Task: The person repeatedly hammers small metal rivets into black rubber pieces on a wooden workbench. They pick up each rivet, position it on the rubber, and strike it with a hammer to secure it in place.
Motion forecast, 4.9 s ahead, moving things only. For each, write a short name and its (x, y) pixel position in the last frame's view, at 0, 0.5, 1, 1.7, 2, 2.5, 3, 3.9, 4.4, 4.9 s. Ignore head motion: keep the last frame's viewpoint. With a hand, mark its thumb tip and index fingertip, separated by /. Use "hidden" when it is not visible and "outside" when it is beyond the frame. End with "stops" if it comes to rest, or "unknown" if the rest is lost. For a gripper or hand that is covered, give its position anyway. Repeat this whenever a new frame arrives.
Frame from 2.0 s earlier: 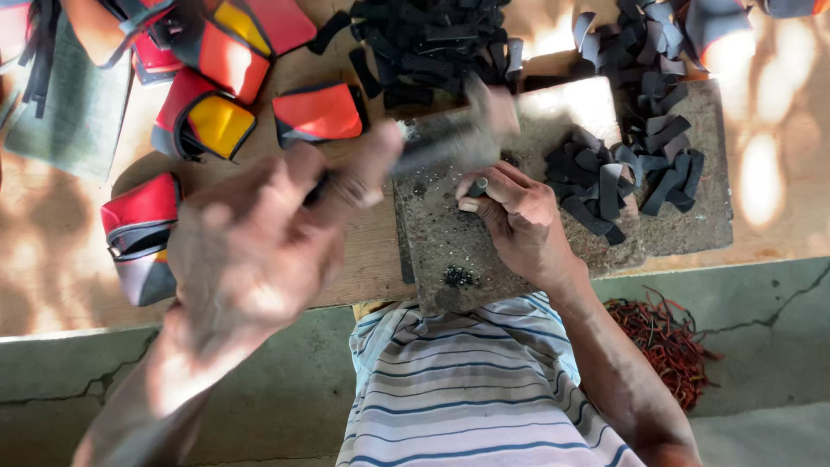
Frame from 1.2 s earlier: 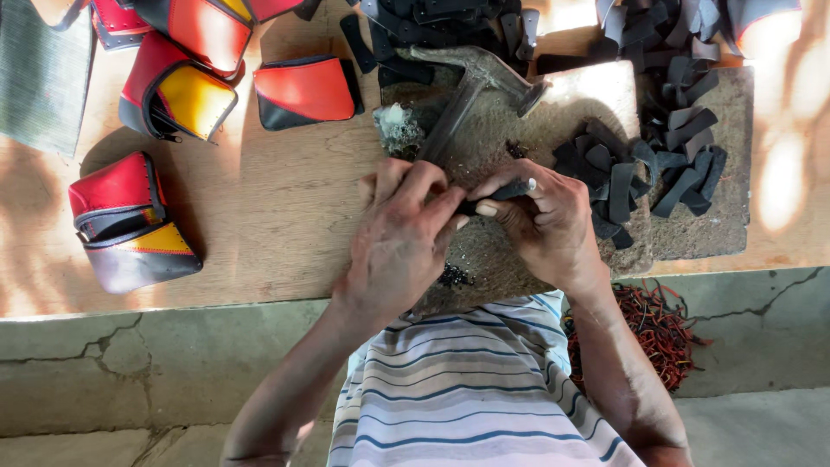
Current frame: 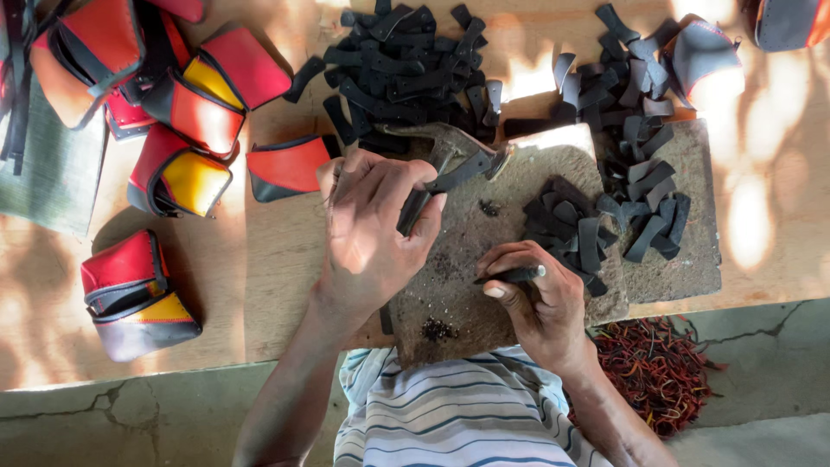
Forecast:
metal claw hammer: (437, 158) (437, 158) (437, 158) (437, 158) (437, 158) (437, 158) (437, 158) (437, 158) (416, 180) (417, 186)
slim steel hole punch: (514, 275) (510, 273) (553, 297) (604, 255) (522, 255) (516, 252) (481, 255) (464, 258) stops
black rubber strip: hidden hidden hidden (479, 223) (472, 251) (449, 270) (439, 269) (433, 272) stops
left hand: (437, 197)/(427, 179) (441, 180)/(433, 154) (514, 225)/(553, 201) (452, 232)/(467, 218) (462, 273)/(463, 209) (447, 282)/(430, 214) (361, 251)/(336, 214) (344, 242)/(326, 210) (392, 244)/(360, 208) (393, 250)/(364, 227)
right hand: (483, 287)/(491, 275) (479, 285)/(487, 275) (521, 301)/(532, 284) (576, 252)/(583, 241) (505, 254)/(511, 241) (492, 253)/(498, 249) (461, 260)/(459, 253) (457, 262)/(445, 265) (468, 266)/(444, 260) (465, 257)/(451, 246)

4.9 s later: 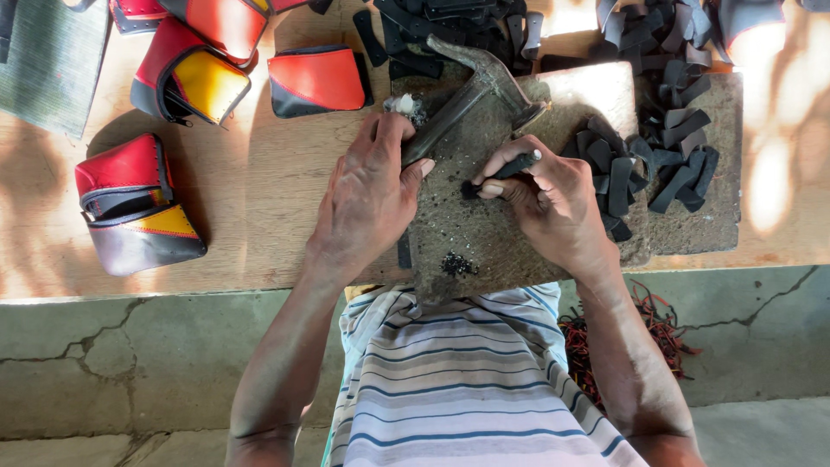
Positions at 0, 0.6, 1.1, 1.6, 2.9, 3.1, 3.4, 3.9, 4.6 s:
metal claw hammer: (451, 112) (449, 110) (402, 48) (445, 112) (463, 91) (455, 108) stops
slim steel hole punch: (511, 169) (504, 174) (496, 171) (494, 172) (536, 171) (535, 171) (568, 147) (577, 161) (590, 159)
black rubber strip: (472, 191) (472, 189) (474, 187) (479, 189) (482, 186) (483, 186) (509, 181) (500, 175) (498, 189)
left hand: (429, 165)/(404, 131) (430, 152)/(396, 131) (369, 127)/(361, 82) (360, 169)/(402, 102) (492, 178)/(476, 108) (497, 197)/(503, 149) (504, 193)/(507, 162) (494, 182)/(486, 126) (480, 206)/(501, 130)
right hand: (505, 178)/(502, 154) (507, 186)/(491, 168) (500, 180)/(484, 181) (504, 183)/(478, 157) (526, 192)/(505, 168) (512, 181)/(507, 166) (539, 152)/(550, 141) (545, 177)/(554, 166) (560, 169)/(570, 155)

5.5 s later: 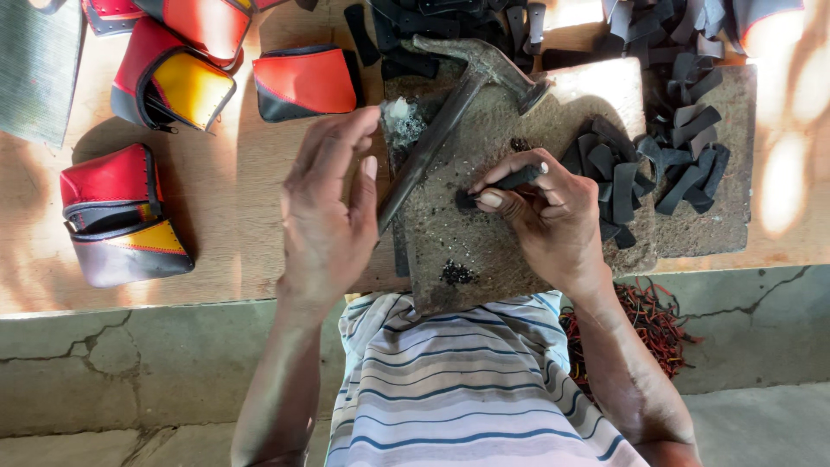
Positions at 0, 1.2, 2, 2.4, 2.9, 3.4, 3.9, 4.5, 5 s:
metal claw hammer: (449, 113) (449, 113) (393, 81) (423, 162) (421, 166) (429, 61) (466, 97) stops
slim steel hole punch: (514, 180) (498, 189) (488, 180) (489, 192) (487, 191) (485, 189) (519, 177) (528, 180) (615, 159)
black rubber strip: (468, 200) (464, 203) (469, 203) hidden hidden hidden (477, 195) (470, 193) (493, 194)
left hand: (372, 154)/(377, 106) (404, 172)/(385, 160) (359, 156)/(356, 95) (350, 233)/(355, 163) (311, 227)/(366, 163) (371, 157)/(384, 80) (465, 187)/(470, 130) (484, 209)/(489, 176) (483, 210)/(488, 177)
right hand: (487, 193)/(489, 180) (508, 207)/(479, 192) (486, 194)/(473, 187) (484, 201)/(472, 173) (493, 202)/(474, 194) (487, 206)/(475, 194) (507, 192)/(492, 174) (499, 179)/(508, 173) (593, 169)/(589, 160)

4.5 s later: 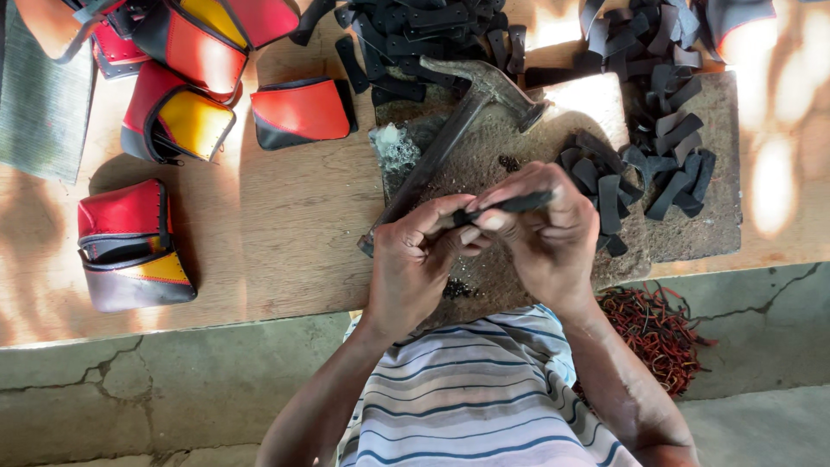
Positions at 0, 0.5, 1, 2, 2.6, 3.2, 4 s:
slim steel hole punch: (515, 205) (596, 185) (533, 235) (633, 201) (625, 193) (596, 202) (606, 204)
black rubber strip: (460, 218) (483, 218) hidden hidden hidden hidden hidden
black rubber strip: hidden hidden hidden hidden (515, 196) (490, 202) (484, 208)
left hand: (476, 231)/(479, 199) (474, 233)/(478, 201) (471, 108)/(446, 34) (544, 185)/(553, 159) (500, 216)/(493, 183) (479, 220)/(463, 209) (460, 220)/(459, 186)
right hand: (487, 205)/(495, 198) (574, 196)/(572, 185) (503, 246)/(508, 233) (611, 198)/(614, 191) (608, 189)/(607, 179) (570, 207)/(577, 198) (573, 208)/(585, 197)

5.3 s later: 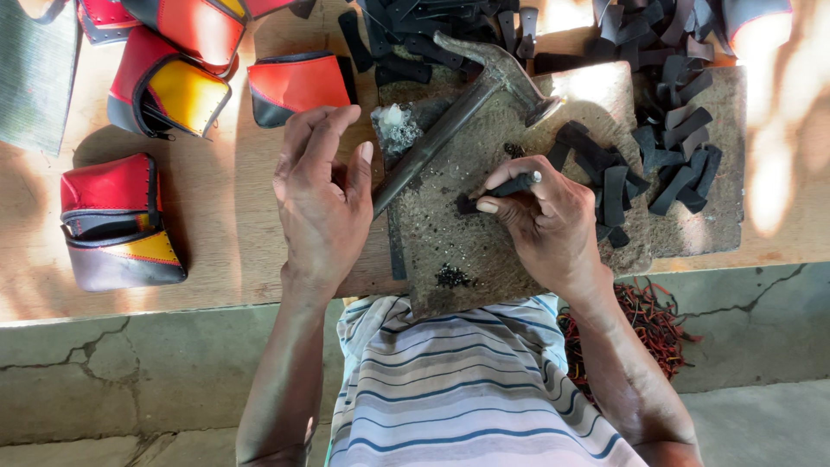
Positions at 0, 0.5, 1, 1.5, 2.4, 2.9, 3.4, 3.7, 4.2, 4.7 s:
metal claw hammer: (456, 117) (456, 117) (456, 117) (456, 117) (456, 117) (456, 117) (454, 117) (454, 114) (436, 109) (410, 109)
slim steel hole punch: (510, 187) (503, 191) (515, 183) (503, 191) (513, 187) (501, 185) (509, 186) (487, 188) stops
left hand: (368, 144)/(356, 107) (381, 151)/(377, 117) (401, 159)/(395, 143) (402, 155)/(389, 143) (503, 206)/(515, 169) (477, 164)/(473, 157) (416, 194)/(383, 166) (428, 169)/(386, 156) (404, 177)/(381, 161) (369, 170)/(368, 119)
right hand: (491, 195)/(497, 183) (503, 199)/(493, 189) (500, 187)/(500, 182) (518, 210)/(490, 191) (501, 202)/(491, 186) (490, 194)/(478, 187) (509, 203)/(488, 188) (501, 201)/(472, 192) (493, 197)/(475, 188) (505, 200)/(489, 197)

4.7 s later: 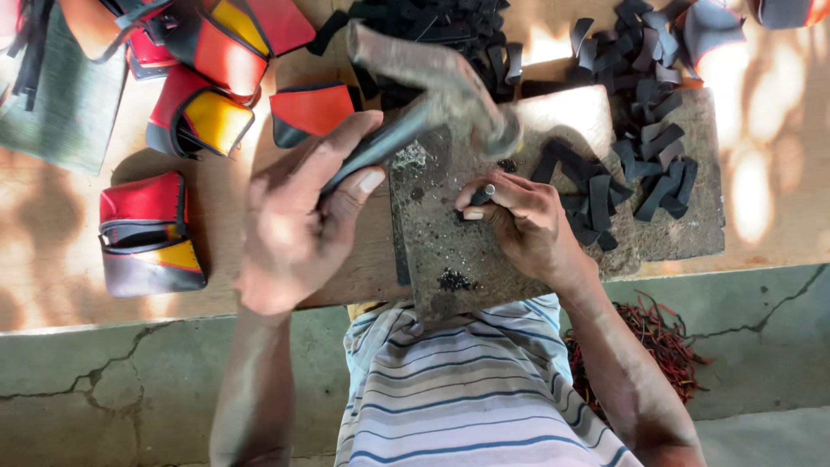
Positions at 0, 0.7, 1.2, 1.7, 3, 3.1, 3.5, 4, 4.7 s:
metal claw hammer: (405, 127) (295, 53) (448, 176) (475, 125) (460, 130) stops
slim steel hole punch: (481, 196) (484, 195) (508, 190) (535, 183) (565, 171) (541, 179) (514, 184) stops
black rubber strip: (464, 215) (469, 220) (480, 217) (492, 214) (492, 202) (488, 201) (473, 202) stops
left hand: (368, 178)/(366, 132) (341, 197)/(367, 169) (367, 224)/(397, 179) (463, 162)/(468, 116) (479, 220)/(482, 140) (476, 220)/(481, 142) (432, 219)/(457, 151) (339, 189)/(352, 141) (350, 181)/(362, 138)
right hand: (495, 209)/(479, 204) (488, 209)/(488, 202) (490, 207)/(473, 208) (502, 189)/(510, 175) (537, 183)/(543, 171) (513, 188)/(518, 180) (488, 196)/(490, 182) (486, 197)/(484, 188) (481, 198)/(485, 187)

